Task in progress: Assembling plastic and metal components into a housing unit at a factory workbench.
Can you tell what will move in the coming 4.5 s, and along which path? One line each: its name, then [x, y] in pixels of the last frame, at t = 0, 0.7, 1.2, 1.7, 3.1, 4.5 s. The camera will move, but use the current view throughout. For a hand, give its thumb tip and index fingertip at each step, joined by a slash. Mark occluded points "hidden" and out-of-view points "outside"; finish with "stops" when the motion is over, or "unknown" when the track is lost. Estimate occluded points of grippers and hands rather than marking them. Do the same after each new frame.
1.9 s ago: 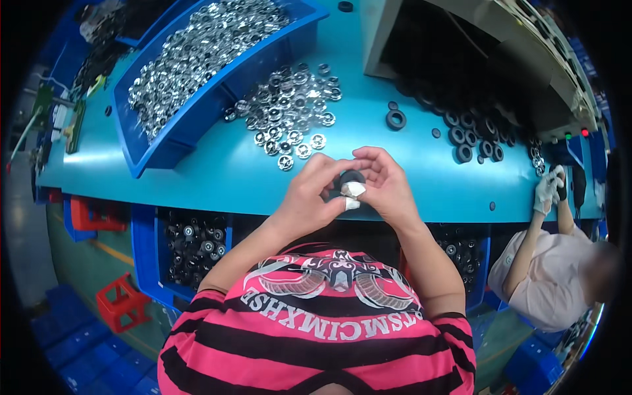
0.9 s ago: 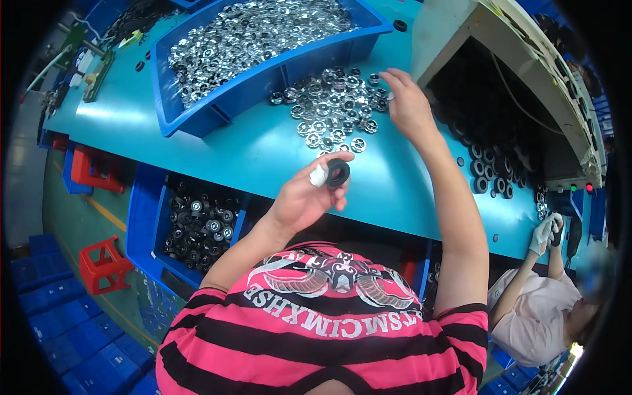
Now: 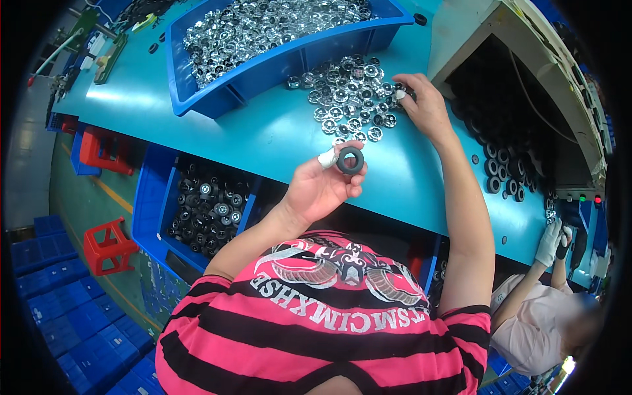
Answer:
black rubber tire: [350, 160] [356, 165] [357, 169] [355, 167] [369, 173] [390, 189]
chrome wheel hub: [400, 90] [419, 120] [402, 167] [396, 175] [391, 185] [394, 197]
left hand: [330, 149]/[360, 146] [335, 156]/[365, 149] [337, 160]/[364, 152] [333, 154]/[355, 160] [350, 169]/[370, 156] [385, 197]/[395, 176]
right hand: [402, 95]/[396, 80] [420, 130]/[419, 109] [404, 181]/[405, 152] [398, 191]/[399, 162] [386, 199]/[393, 177] [388, 207]/[402, 194]

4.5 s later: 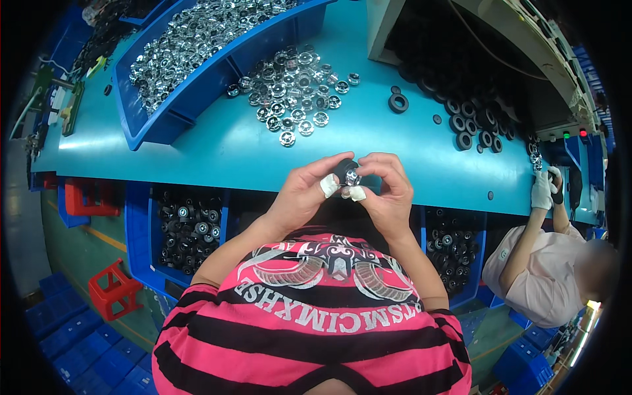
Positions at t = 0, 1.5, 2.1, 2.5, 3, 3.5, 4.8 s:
black rubber tire: [345, 171] [328, 162] [328, 166] [347, 171] [348, 173] [351, 166] [349, 171]
left hand: [339, 180]/[349, 156] [332, 162]/[340, 152] [333, 164]/[338, 151] [355, 187]/[358, 149] [347, 188]/[355, 154] [352, 177]/[354, 147] [355, 183]/[352, 152]
right hand: [348, 189]/[358, 172] [360, 173]/[359, 149] [362, 152]/[360, 132] [366, 175]/[361, 156] [352, 176]/[351, 164] [367, 164]/[359, 153] [361, 167]/[353, 155]

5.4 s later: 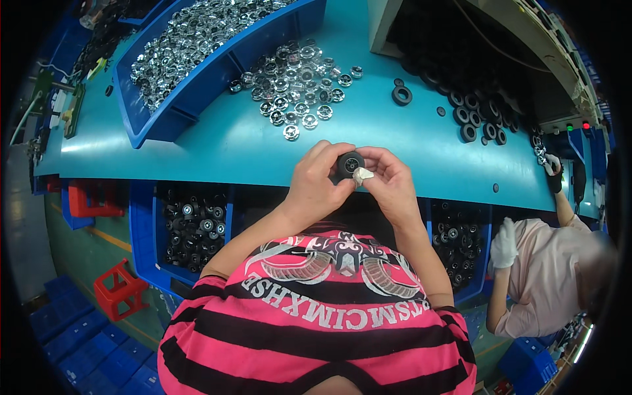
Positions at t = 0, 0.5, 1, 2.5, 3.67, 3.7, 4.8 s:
black rubber tire: [351, 165] [345, 164] [345, 163] [214, 208] hidden hidden hidden
chrome wheel hub: [352, 165] [345, 164] [345, 163] [214, 207] hidden hidden hidden
black rubber tire: [402, 95] [402, 95] [402, 95] [402, 95] [332, 148] [335, 147] [347, 154]
chrome wheel hub: [357, 72] [357, 72] [357, 72] [357, 72] [357, 72] [357, 72] [368, 159]
left hand: [349, 178]/[352, 151] [346, 178]/[346, 152] [347, 179]/[347, 150] [221, 221]/[211, 197] [309, 131]/[343, 131] [310, 132]/[345, 132] [328, 147]/[354, 140]
right hand: [357, 174]/[355, 152] [357, 182]/[350, 153] [356, 183]/[351, 154] [410, 118]/[417, 99] [369, 78]/[362, 57] [366, 77]/[359, 58] [369, 173]/[372, 149]

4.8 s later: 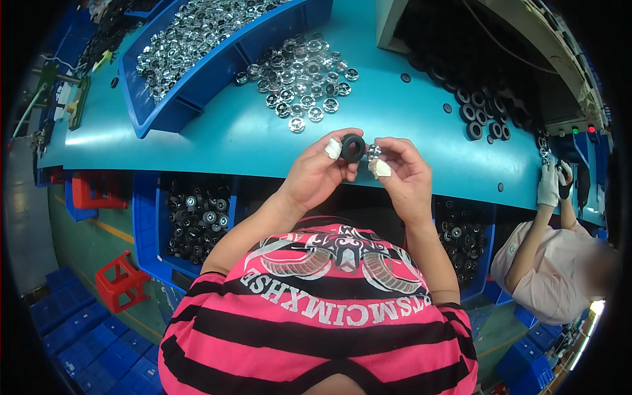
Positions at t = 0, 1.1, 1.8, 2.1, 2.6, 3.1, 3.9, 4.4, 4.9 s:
black rubber tire: [353, 148] [344, 148] [338, 149] [339, 148] [343, 151] stops
chrome wheel hub: [373, 153] [356, 160] [344, 155] hidden hidden hidden hidden [354, 156] hidden
left hand: [333, 140]/[359, 134] [351, 155]/[354, 137] [345, 149]/[349, 140] [347, 149]/[353, 140] [350, 148]/[353, 142] [352, 148]/[356, 131] [351, 170]/[363, 139] stops
right hand: [374, 167]/[377, 143] [363, 172]/[370, 149] [351, 173]/[354, 150] [354, 168]/[355, 148] [356, 168]/[359, 156] [357, 162]/[360, 145] [362, 160]/[362, 145] [354, 167]/[358, 145] [360, 163]/[360, 145]

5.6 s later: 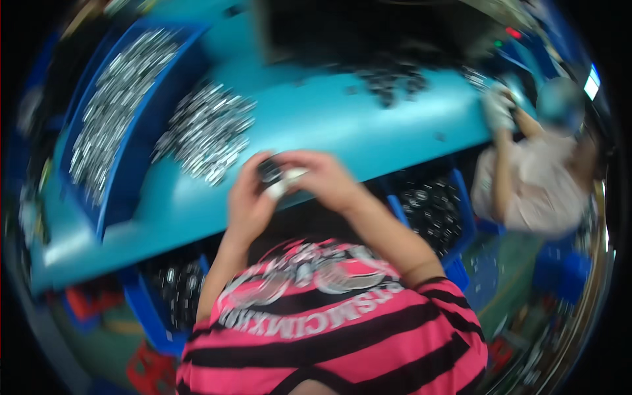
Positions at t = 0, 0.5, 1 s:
black rubber tire: [270, 172] [271, 174] [266, 186]
left hand: [282, 187]/[270, 153] [286, 188]/[272, 159] [283, 193]/[267, 167]

